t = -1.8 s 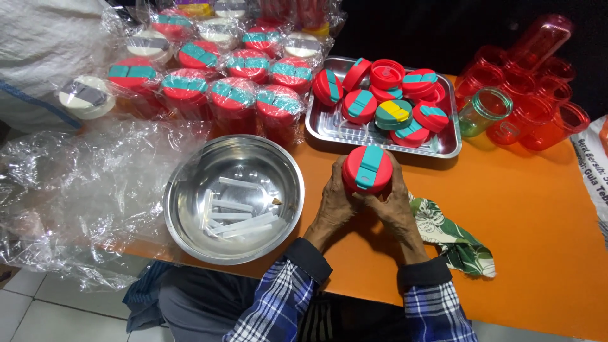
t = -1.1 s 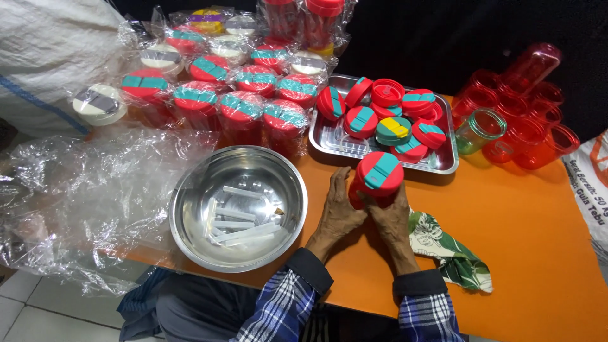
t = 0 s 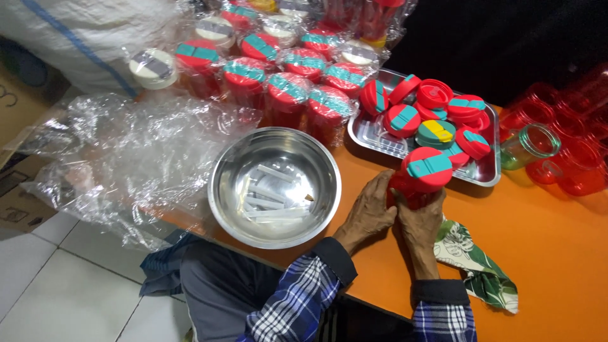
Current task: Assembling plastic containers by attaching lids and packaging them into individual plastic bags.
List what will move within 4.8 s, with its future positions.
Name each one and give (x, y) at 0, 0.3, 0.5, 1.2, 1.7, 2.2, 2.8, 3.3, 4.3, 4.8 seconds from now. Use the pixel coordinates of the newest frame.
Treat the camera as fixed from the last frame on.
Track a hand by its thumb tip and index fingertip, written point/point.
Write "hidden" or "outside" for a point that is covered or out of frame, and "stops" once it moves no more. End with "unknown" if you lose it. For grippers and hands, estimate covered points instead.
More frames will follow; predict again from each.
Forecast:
clear plastic bag: hidden hidden hidden hidden (184, 133) (200, 122) (189, 123) (163, 130) (78, 83) (107, 95)
left hand: (398, 204)/(393, 170) (389, 216)/(387, 185) (374, 236)/(379, 214) (218, 217)/(218, 209) (202, 179)/(171, 153) (177, 167)/(179, 155) (148, 160)/(146, 154) (151, 162)/(164, 161) (79, 136)/(84, 127) (111, 137)/(115, 123)
right hand: (394, 191)/(432, 182) (385, 208)/(428, 192) (388, 223)/(422, 206) (282, 162)/(234, 137) (267, 137)/(258, 126) (264, 129)/(261, 130) (259, 147)/(258, 133) (230, 172)/(245, 125) (205, 161)/(219, 131) (210, 113)/(220, 100)

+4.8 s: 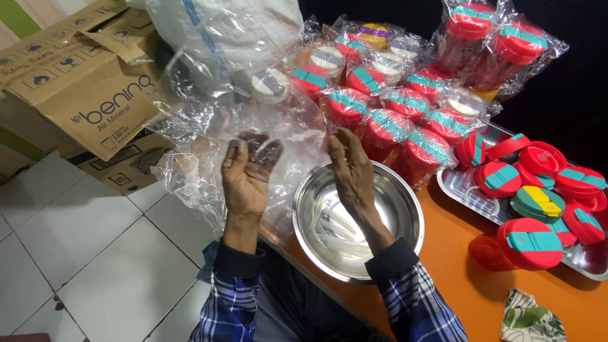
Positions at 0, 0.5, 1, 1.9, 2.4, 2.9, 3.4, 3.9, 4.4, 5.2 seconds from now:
clear plastic bag: (247, 109) (308, 122) (375, 170) (452, 288) (450, 270) (463, 254) outside outside outside (449, 341)
left hand: (241, 144)/(246, 133) (218, 151)/(274, 132) (308, 152)/(317, 142) (448, 235)/(445, 236) (396, 189)/(400, 194) (408, 212)/(381, 191) (519, 330)/(520, 321) (486, 307)/(471, 283) (483, 316)/(488, 309) (455, 304)/(449, 309)
right hand: (328, 141)/(334, 129) (344, 157)/(350, 147) (436, 217)/(432, 207) (510, 281)/(506, 276) (496, 315)/(485, 311) (564, 318)/(552, 319) (549, 334)/(534, 313) (541, 338)/(528, 322) (500, 307)/(486, 298) (484, 294)/(474, 293)

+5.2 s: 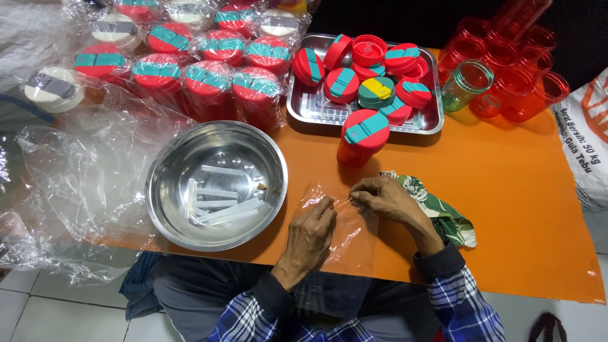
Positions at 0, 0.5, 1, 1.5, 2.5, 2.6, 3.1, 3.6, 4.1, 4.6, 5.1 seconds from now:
red container with red and teal lid: (363, 136) (363, 136) (357, 140) (377, 140) (393, 143) (388, 142) (376, 144) (371, 151) (375, 156) (365, 164) (359, 179)
clear plastic bag: (339, 247) (330, 244) (331, 242) (335, 237) (364, 214) (363, 215) (353, 212) (364, 203) (363, 188) stops
left hand: (332, 215)/(329, 222) (333, 225)/(332, 224) (330, 222)/(325, 223) (334, 204)/(330, 208) (383, 183)/(362, 155) (379, 177)/(348, 143) (376, 184)/(308, 115) (396, 179)/(319, 106) (398, 198)/(325, 108) (381, 191)/(336, 121) (376, 208)/(340, 139)
right hand: (353, 193)/(348, 197) (356, 188)/(363, 193) (374, 163)/(345, 110) (367, 146)/(386, 111) (374, 143)/(403, 93) (373, 141)/(397, 96) (366, 149)/(383, 97) (349, 175)/(370, 111) (355, 166)/(373, 115) (345, 186)/(360, 129) (374, 164)/(356, 143)

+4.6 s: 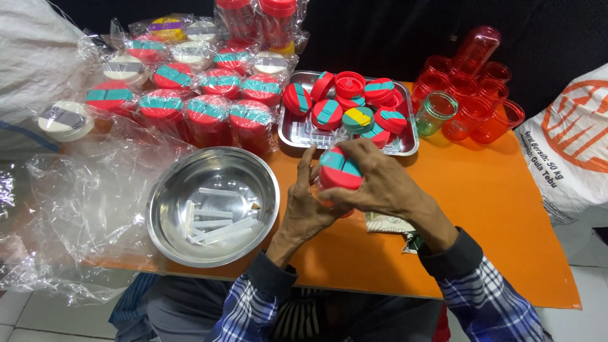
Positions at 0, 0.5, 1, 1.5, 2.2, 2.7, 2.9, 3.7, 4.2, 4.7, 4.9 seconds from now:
red container with red and teal lid: (339, 179) (336, 192) (334, 201) (332, 205) (332, 205) (332, 205) (332, 205) (325, 207) (331, 208) (343, 198) (343, 198)
clear plastic bag: (337, 204) (340, 202) (339, 204) (337, 202) (338, 195) (333, 193) (332, 197) (338, 193) (343, 194) (348, 184) (348, 184)
left hand: (357, 203)/(314, 144) (354, 219)/(320, 159) (348, 226)/(308, 158) (321, 193)/(309, 194) (311, 164)/(313, 163) (326, 223)/(294, 167) (327, 244)/(292, 191) (333, 237)/(302, 197) (337, 243)/(302, 200) (328, 206)/(332, 174) (314, 189)/(327, 165)
right hand: (325, 199)/(336, 150) (350, 180)/(334, 162) (359, 171)/(341, 171) (355, 192)/(338, 176) (385, 175)/(365, 165) (366, 151)/(362, 154) (348, 175)/(346, 177) (342, 230)/(338, 202) (336, 200)/(349, 195) (393, 194)/(368, 164) (389, 189)/(380, 175)

